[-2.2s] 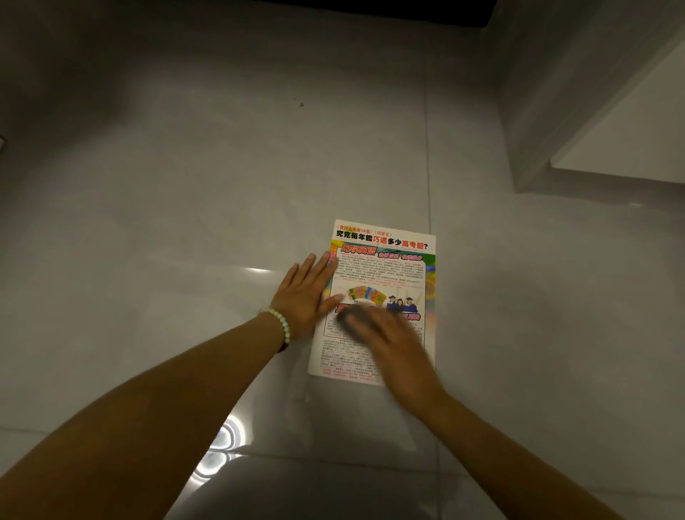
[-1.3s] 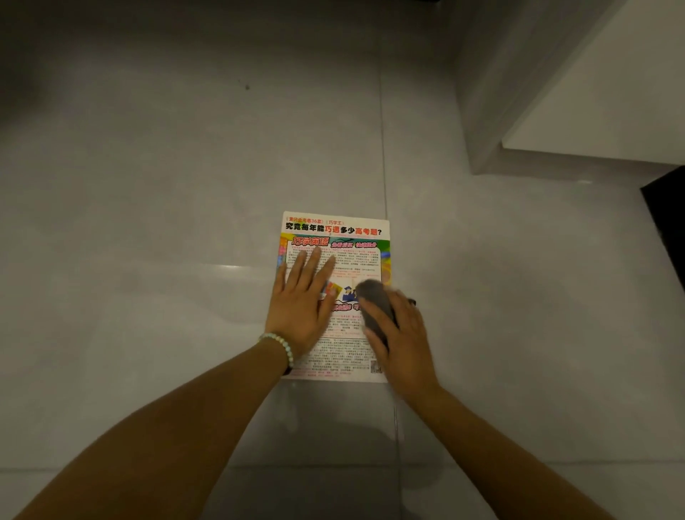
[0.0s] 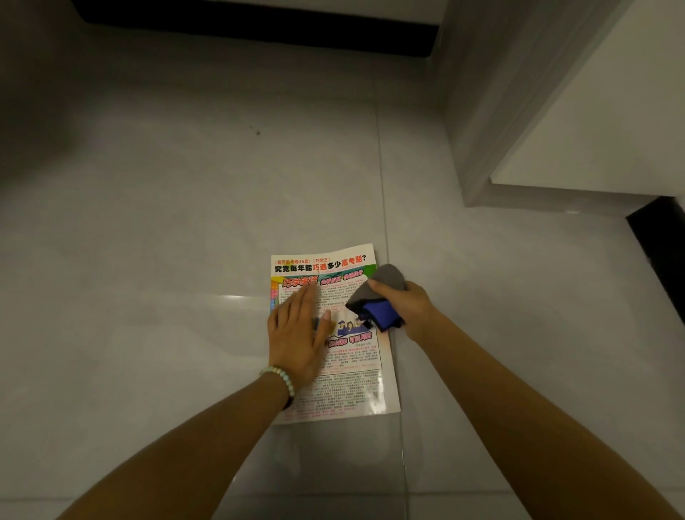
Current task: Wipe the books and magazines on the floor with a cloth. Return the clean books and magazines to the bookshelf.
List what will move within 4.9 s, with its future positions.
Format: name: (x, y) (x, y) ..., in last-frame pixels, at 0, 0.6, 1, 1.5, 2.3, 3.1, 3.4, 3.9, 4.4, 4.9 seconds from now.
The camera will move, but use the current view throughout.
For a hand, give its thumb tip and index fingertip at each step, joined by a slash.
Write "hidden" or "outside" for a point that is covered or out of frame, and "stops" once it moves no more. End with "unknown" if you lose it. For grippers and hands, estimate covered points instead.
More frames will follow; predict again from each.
grey and blue cloth: (377, 298) (358, 280) (373, 340) (364, 313) hidden hidden hidden hidden hidden hidden
Special Focus magazine with sunset cover: (333, 333) (328, 335) (319, 296) (320, 220) hidden hidden hidden hidden hidden hidden
left hand: (327, 312)/(311, 279) (341, 227)/(334, 254) (323, 178)/(320, 195) (324, 210)/(335, 215) unknown
right hand: (368, 281)/(383, 287) (351, 251)/(346, 248) (360, 311)/(359, 313) (349, 287)/(351, 290) unknown

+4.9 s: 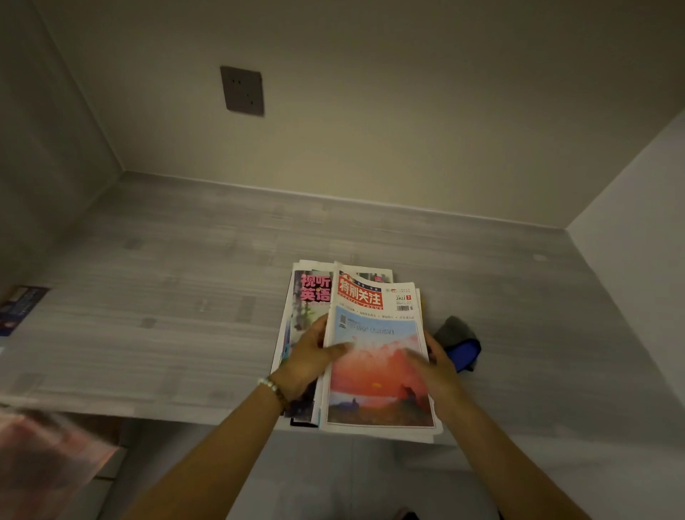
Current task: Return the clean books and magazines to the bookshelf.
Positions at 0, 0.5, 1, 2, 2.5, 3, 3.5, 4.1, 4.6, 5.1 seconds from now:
Special Focus magazine with sunset cover: (377, 352) (388, 351) (372, 321) (309, 309) (314, 327) (311, 271) (330, 266) (333, 266) (301, 272) hidden
yellow and teal children's book: hidden hidden hidden (396, 342) (441, 253) (328, 338) (346, 341) (358, 332) (318, 337) (273, 305)
thick Guiguzi book with old man cover: (340, 398) (340, 398) (340, 398) (340, 398) (340, 398) (340, 398) (340, 398) (446, 330) (394, 286) (335, 324)
left hand: (349, 343)/(348, 316) (315, 322)/(319, 304) (357, 318)/(346, 287) (291, 304)/(292, 289) (298, 317)/(298, 305) (297, 326)/(297, 321) (314, 326)/(316, 314) (314, 325)/(317, 321) (286, 302)/(306, 317) (308, 314)/(308, 306)
right hand: (403, 349)/(410, 330) (415, 350)/(420, 343) (409, 314)/(413, 298) (410, 353)/(408, 358) (487, 274)/(488, 268) (378, 343)/(380, 343) (395, 338)/(388, 357) (463, 305)/(456, 317) (432, 258)/(423, 271) (362, 301)/(364, 307)

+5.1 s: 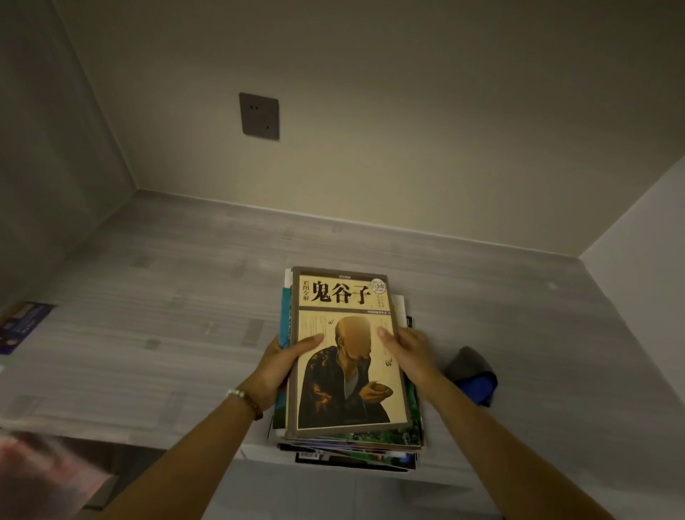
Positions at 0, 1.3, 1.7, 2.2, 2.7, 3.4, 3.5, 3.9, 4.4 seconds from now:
yellow and teal children's book: (284, 332) outside outside (532, 378) stops
thick Guiguzi book with old man cover: (347, 353) (634, 412) (607, 418) stops
magazine bundle with red calligraphy and landscape cover: (359, 439) (359, 439) (359, 439) (359, 439) (359, 439) (360, 362) (365, 359) (370, 350) (418, 283)
left hand: (319, 342)/(318, 332) (598, 382)/(580, 381) (574, 401)/(548, 390) (550, 354)/(520, 339) (336, 354)/(308, 359) (320, 355)/(301, 345) (332, 345)/(322, 338) (345, 343)/(348, 324) (368, 290)/(368, 270)
right hand: (375, 329)/(376, 335) (659, 408)/(645, 414) (632, 412)/(627, 416) (580, 383)/(598, 355) (402, 377)/(405, 363) (396, 369)/(403, 370) (397, 368)/(403, 366) (403, 346)/(403, 342) (468, 287)/(455, 280)

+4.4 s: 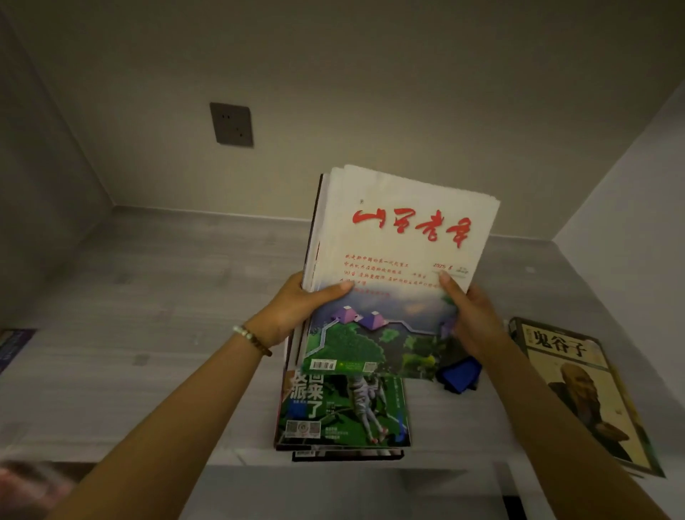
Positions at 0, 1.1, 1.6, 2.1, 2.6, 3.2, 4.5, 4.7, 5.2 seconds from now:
magazine bundle with red calligraphy and landscape cover: (391, 276) (378, 319) (379, 320) (441, 175) hidden outside outside outside outside
left hand: (347, 287)/(347, 267) (350, 314)/(332, 279) (352, 324)/(343, 302) (393, 136)/(377, 114) unknown
right hand: (442, 276)/(431, 270) (418, 318)/(418, 298) (406, 329)/(409, 305) (485, 191)/(511, 159) unknown

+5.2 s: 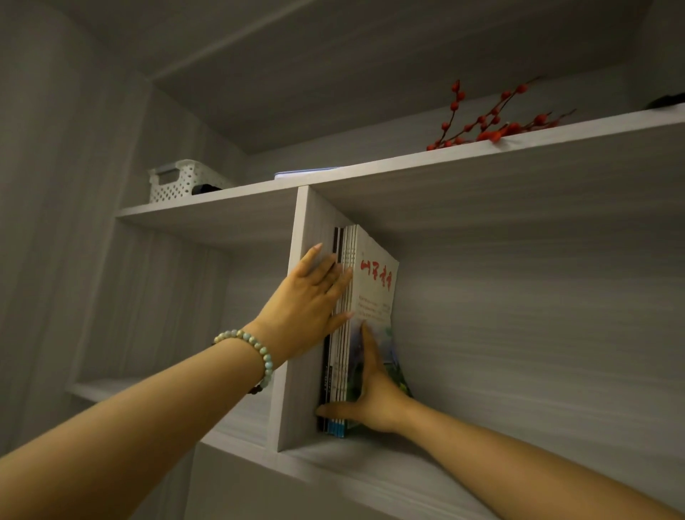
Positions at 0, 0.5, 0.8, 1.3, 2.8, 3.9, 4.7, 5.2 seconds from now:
right hand: (312, 404)/(367, 314) (320, 397)/(370, 313) (323, 368)/(370, 305) (328, 381)/(374, 310) unknown

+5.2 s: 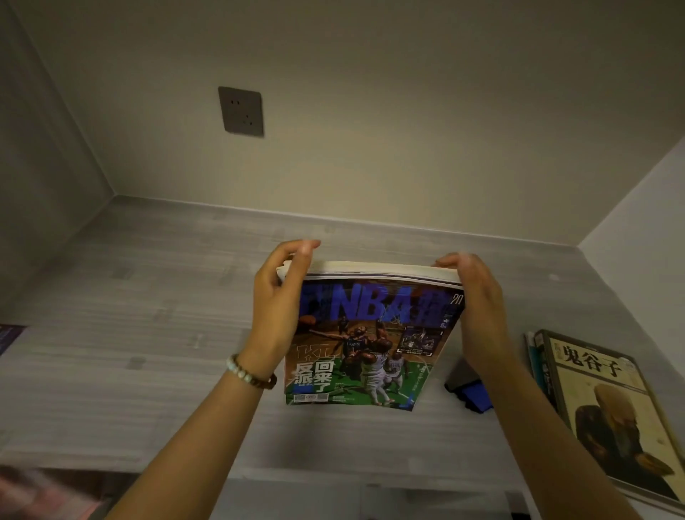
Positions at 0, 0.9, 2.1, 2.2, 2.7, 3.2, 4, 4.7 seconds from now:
magazine bundle with NBA cover: (366, 335) (362, 326) (343, 370) (342, 369) (336, 367) (398, 226) (373, 270) hidden
magazine with girl and chains cover: hidden hidden (428, 302) (419, 286) (349, 369) (381, 311) (363, 338) outside
left hand: (310, 244)/(321, 242) (329, 305)/(328, 292) (309, 346)/(308, 348) (305, 336)/(308, 349) (317, 341)/(311, 346) (342, 305)/(341, 290) (337, 323)/(324, 297) unknown
right hand: (444, 257)/(434, 266) (396, 326)/(399, 313) (436, 262)/(429, 259) (440, 243)/(433, 240) (381, 358)/(378, 355) (426, 294)/(420, 291) (384, 341)/(393, 317) outside

